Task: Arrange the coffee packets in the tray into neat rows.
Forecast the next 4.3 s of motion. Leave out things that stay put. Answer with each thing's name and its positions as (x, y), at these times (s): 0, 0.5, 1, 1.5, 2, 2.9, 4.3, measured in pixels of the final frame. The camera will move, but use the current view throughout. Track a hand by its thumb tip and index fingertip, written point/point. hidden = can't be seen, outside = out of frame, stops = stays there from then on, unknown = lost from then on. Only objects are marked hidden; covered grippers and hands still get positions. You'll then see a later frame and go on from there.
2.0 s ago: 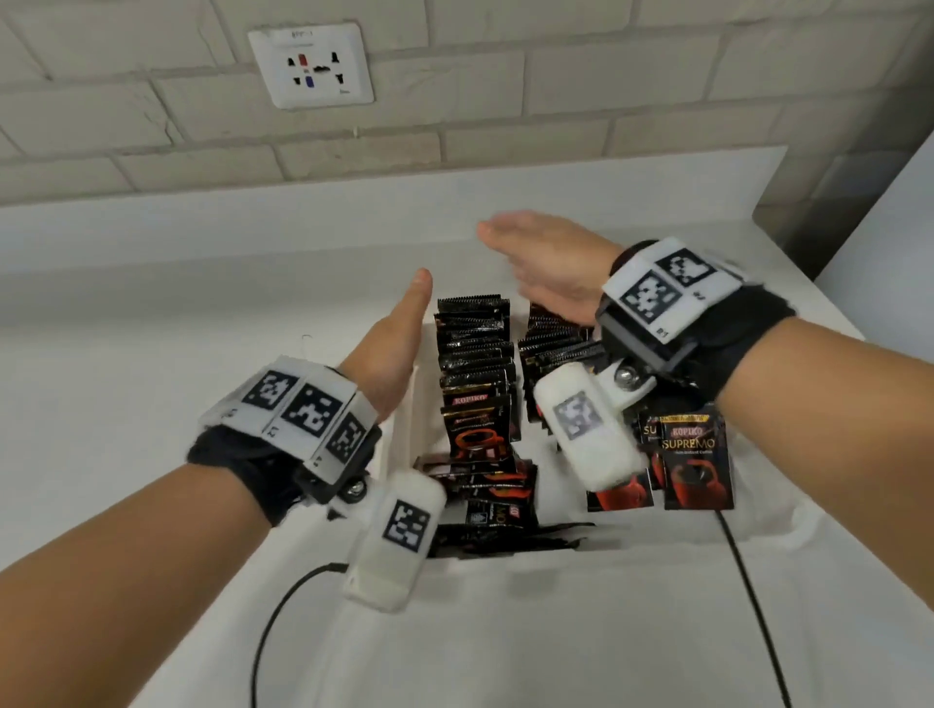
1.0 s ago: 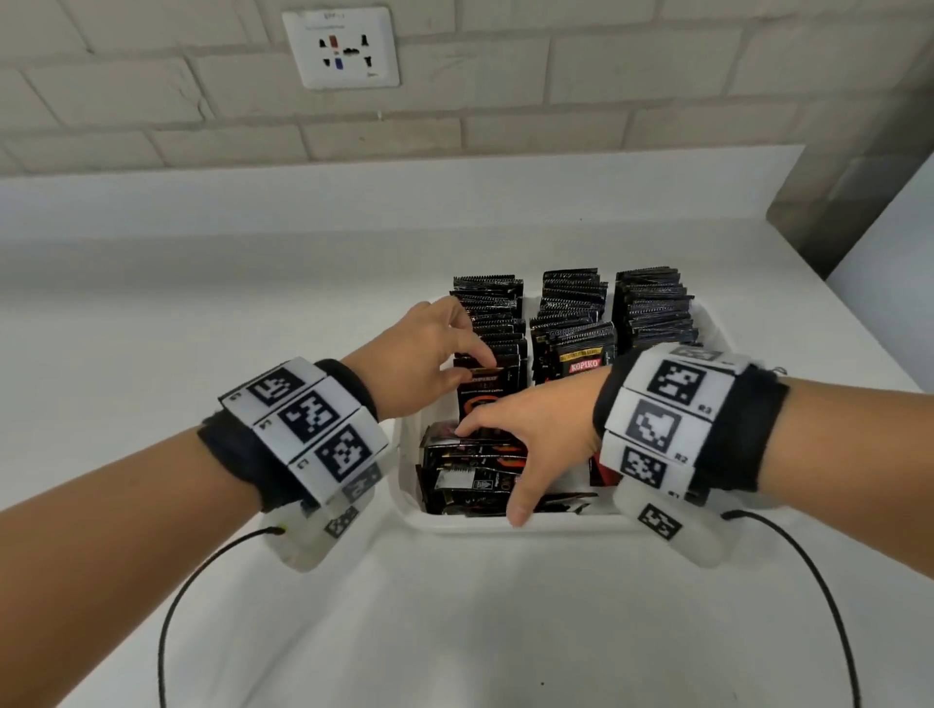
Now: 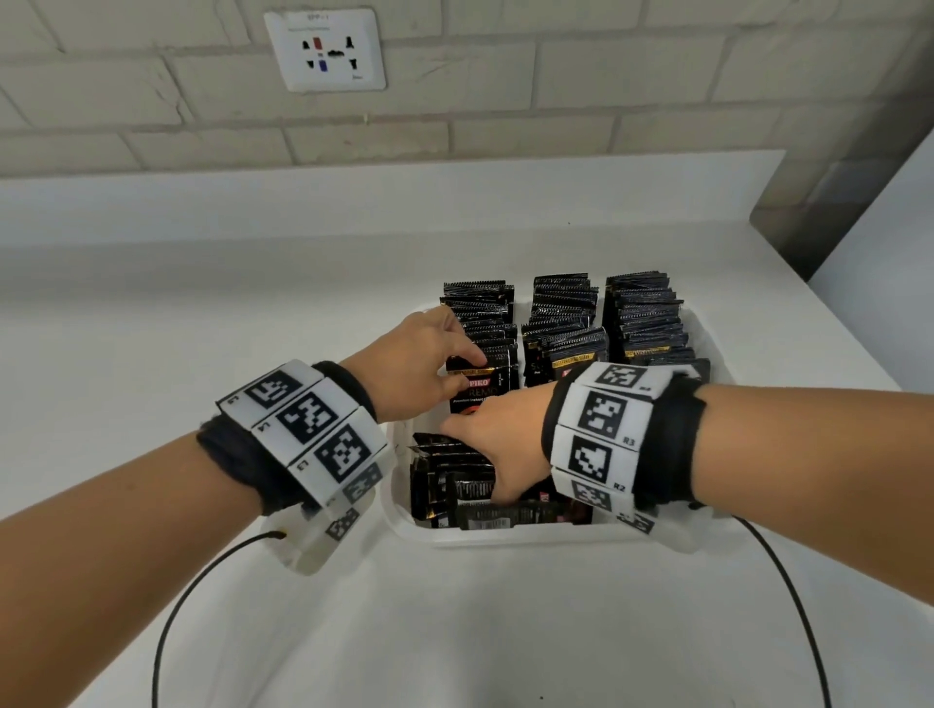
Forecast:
bunch of black coffee packets: (467, 474) (463, 452) (469, 413) (688, 333) (676, 416) (674, 433) (570, 402)
pair of black Kopiko packets: hidden hidden hidden hidden hidden (671, 551) (626, 463)
left hand: (472, 376)/(490, 353) (474, 370)/(493, 347) (465, 319)/(485, 313) (509, 376)/(511, 360) (747, 421)/(610, 309) (702, 477)/(677, 415) (606, 398)/(624, 401)
right hand: (476, 500)/(441, 435) (469, 474)/(416, 411) (485, 425)/(423, 374) (689, 387)/(641, 295) (633, 414)/(613, 368) (693, 463)/(649, 386) (686, 480)/(661, 501)

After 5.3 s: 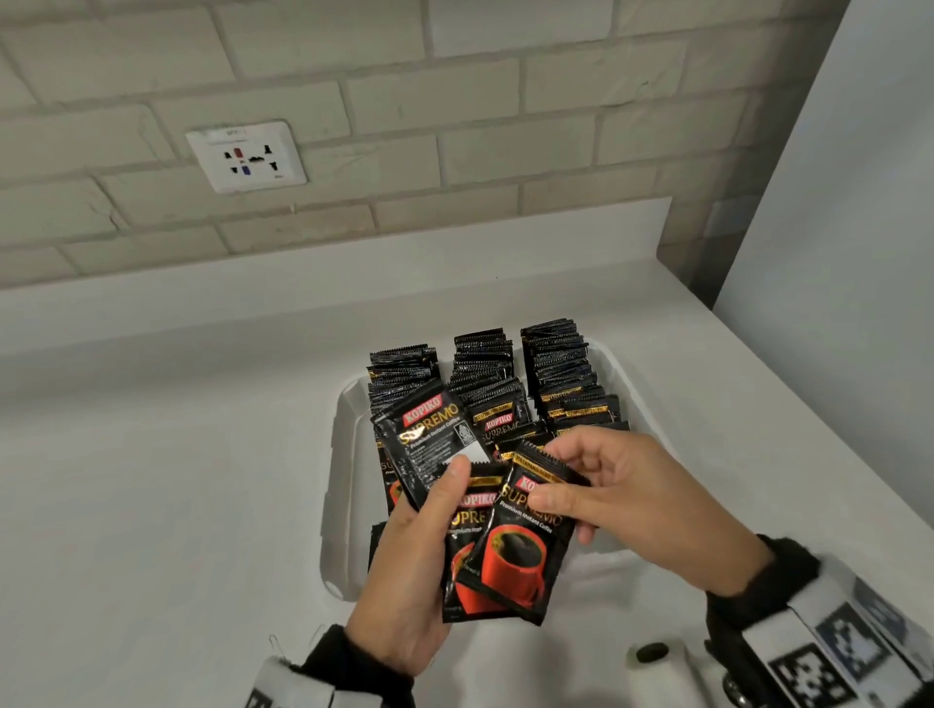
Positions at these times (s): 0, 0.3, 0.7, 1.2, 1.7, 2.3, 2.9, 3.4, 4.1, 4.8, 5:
bunch of black coffee packets: (435, 445) (441, 442) (448, 438) (454, 445) (440, 458) (435, 465) (426, 473) (266, 450) (343, 476) (351, 466) (347, 465)
pair of black Kopiko packets: (508, 537) (493, 552) (502, 550) (501, 560) (496, 592) (503, 600) (484, 594) (439, 456) (414, 479) (419, 468) (416, 468)
left hand: (473, 468)/(496, 449) (472, 470)/(481, 436) (461, 452)/(491, 438) (468, 463)/(514, 460) (469, 453)/(530, 466) (460, 446)/(517, 466) (426, 434)/(490, 445) (268, 418)/(299, 412) (349, 444)/(384, 446) (355, 436)/(388, 428) (363, 440)/(390, 422)
right hand: (520, 501)/(523, 478) (472, 519)/(497, 506) (485, 521)/(490, 484) (486, 523)/(500, 490) (470, 543)/(487, 528) (462, 552)/(453, 504) (484, 562)/(505, 545) (437, 419)/(421, 409) (395, 478)/(383, 440) (414, 451)/(390, 400) (399, 400)/(398, 373)

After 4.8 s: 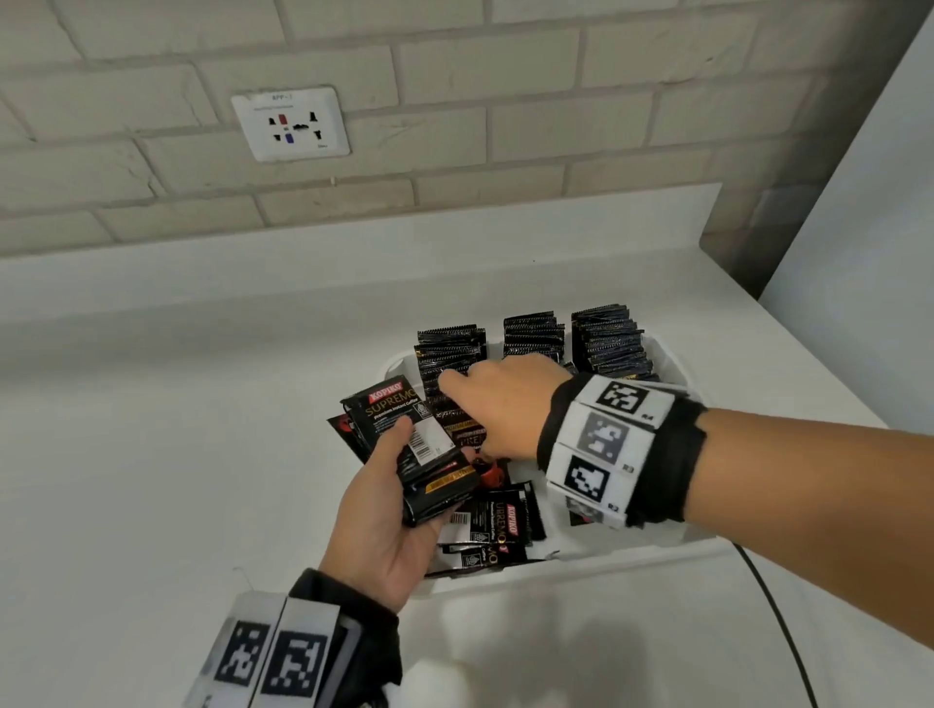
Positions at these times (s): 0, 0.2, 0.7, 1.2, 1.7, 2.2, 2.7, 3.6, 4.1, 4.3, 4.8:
bunch of black coffee packets: (409, 445) (413, 443) (488, 453) (465, 441) (432, 447) (418, 444) (423, 449) (266, 447) (330, 454) (357, 454) (364, 403)
black Kopiko coffee packets: hidden hidden (560, 437) (591, 456) (628, 402) (489, 444) (519, 477) (475, 453) (477, 463) (484, 460) (484, 460)
single black Kopiko packet: hidden hidden hidden hidden (474, 456) hidden hidden (302, 447) (356, 451) (401, 460) (449, 345)
left hand: (415, 414)/(444, 408) (431, 418)/(454, 402) (533, 453)/(551, 430) (539, 464)/(523, 412) (469, 438)/(469, 407) (492, 465)/(500, 427) (504, 488)/(501, 436) (328, 446)/(323, 403) (346, 429)/(380, 413) (395, 453)/(405, 422) (434, 400)/(435, 365)
right hand: (469, 433)/(444, 380) (465, 379)/(461, 352) (551, 419)/(534, 431) (591, 440)/(562, 407) (607, 377)/(632, 373) (501, 406)/(463, 418) (503, 446)/(483, 386) (469, 422)/(462, 421) (464, 434)/(455, 394) (435, 368)/(453, 363) (466, 379)/(483, 359)

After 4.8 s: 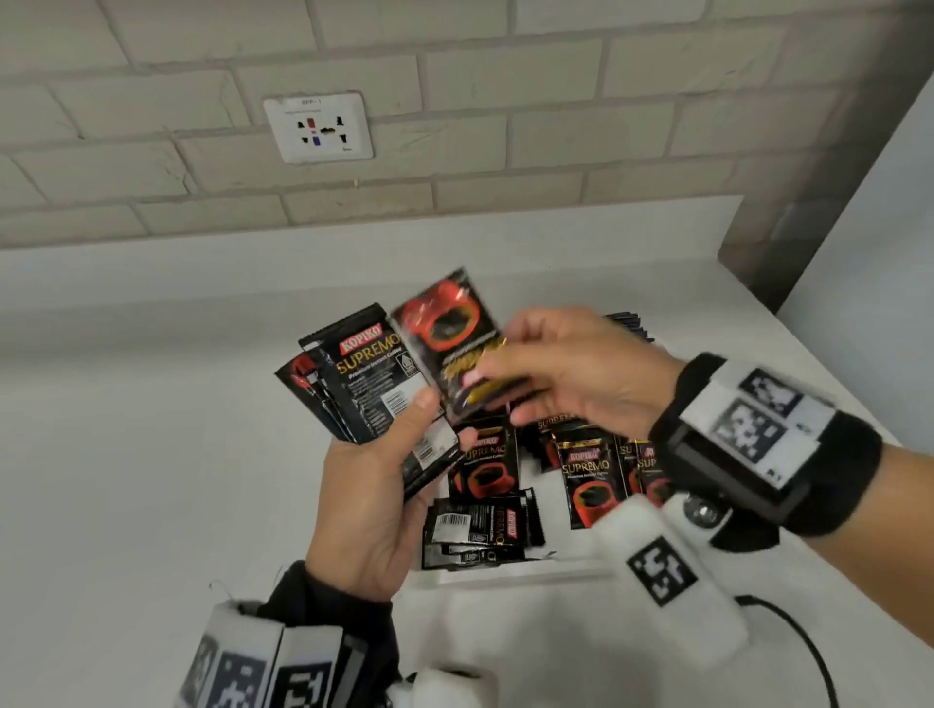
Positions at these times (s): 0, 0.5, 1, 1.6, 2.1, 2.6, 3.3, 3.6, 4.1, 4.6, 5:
bunch of black coffee packets: (371, 394) (383, 406) (380, 413) (415, 437) (469, 443) (499, 462) (470, 448) (483, 421) (484, 428) (514, 507) (306, 417)
single black Kopiko packet: (455, 343) (627, 489) (571, 452) (577, 460) (600, 509) stops
pair of black Kopiko packets: hidden hidden hidden hidden hidden (623, 407) (634, 408) (552, 430) (582, 481) (608, 570) (561, 406)
left hand: (438, 394)/(441, 361) (437, 407)/(451, 383) (433, 421)/(448, 396) (406, 413)/(460, 399) (482, 431)/(497, 415) (513, 433)/(564, 432) (530, 443)/(525, 420) (595, 452)/(581, 411) (558, 480)/(550, 416) (578, 547)/(562, 491) (360, 410)/(377, 391)
right hand: (470, 376)/(488, 358) (606, 470)/(588, 458) (566, 427)/(569, 427) (554, 452)/(535, 386) (582, 384)/(608, 383) (610, 446)/(609, 421) (620, 456)/(632, 435) (555, 525)/(555, 468) (601, 426)/(581, 358) (572, 542)/(561, 426) (549, 392)/(558, 377)

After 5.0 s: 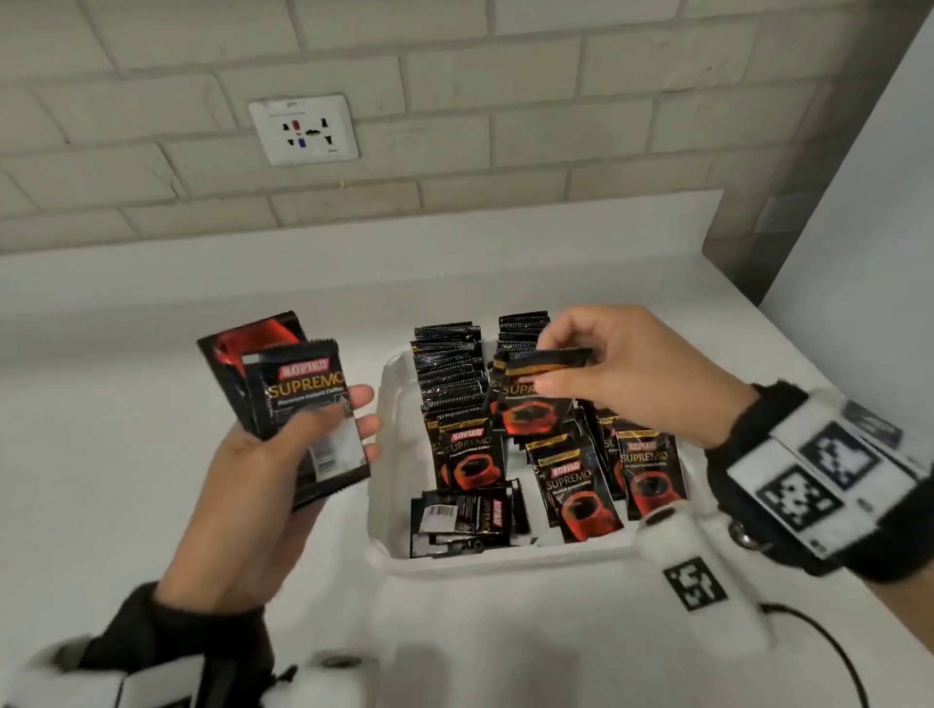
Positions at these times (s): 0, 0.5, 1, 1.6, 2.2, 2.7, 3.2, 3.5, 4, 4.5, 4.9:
bunch of black coffee packets: (289, 409) (316, 415) (333, 425) (343, 441) (475, 445) (492, 469) (462, 481) (483, 499) (487, 494) (495, 505) (442, 522)
pair of black Kopiko packets: (537, 394) (591, 503) (545, 440) (554, 460) (570, 500) stops
few black Kopiko packets: hidden hidden hidden hidden (503, 454) (549, 479) (634, 459) (599, 435) (562, 489) (581, 531) (611, 620)
left hand: (343, 401)/(358, 382) (361, 413)/(377, 396) (377, 420)/(391, 406) (384, 441)/(403, 422) (486, 443)/(507, 415) (524, 462)/(538, 440) (493, 504)/(503, 464) (539, 531)/(532, 470) (531, 518)/(545, 458) (539, 542)/(545, 482) (521, 536)/(506, 514)
right hand: (526, 380)/(533, 365) (586, 500)/(588, 459) (535, 432)/(534, 390) (551, 419)/(540, 377) (531, 459)/(542, 442) (534, 488)/(552, 477) (616, 474)/(608, 445) (630, 447)/(637, 430) (630, 481)/(588, 487) (564, 549)/(528, 435) (587, 619)/(569, 575)

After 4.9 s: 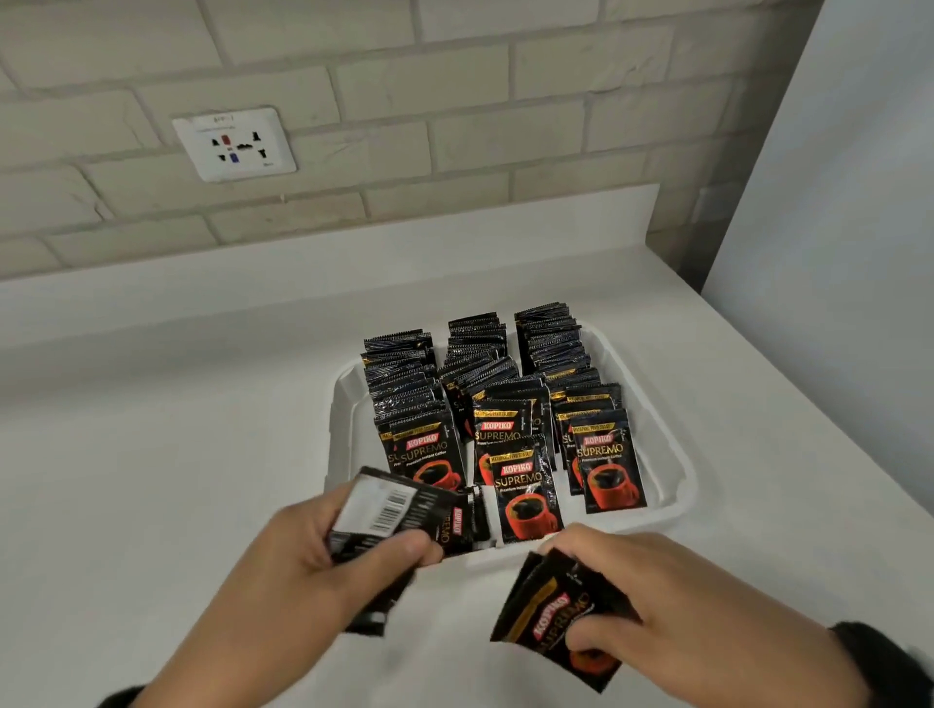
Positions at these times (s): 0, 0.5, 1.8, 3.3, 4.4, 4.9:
bunch of black coffee packets: (382, 540) (347, 485) (438, 529) (563, 446) (553, 459) (548, 463)
few black Kopiko packets: (562, 616) (524, 403) (418, 466) stops
left hand: (464, 545)/(448, 524) (350, 485)/(388, 484) (430, 527)/(447, 529) (481, 577)/(460, 512) (472, 595)/(465, 528) (478, 586)/(462, 526)
right hand: (541, 618)/(519, 576) (502, 410)/(517, 389) (414, 470)/(414, 429) (578, 426)/(579, 421) (570, 437)/(570, 428) (571, 448)/(565, 439)

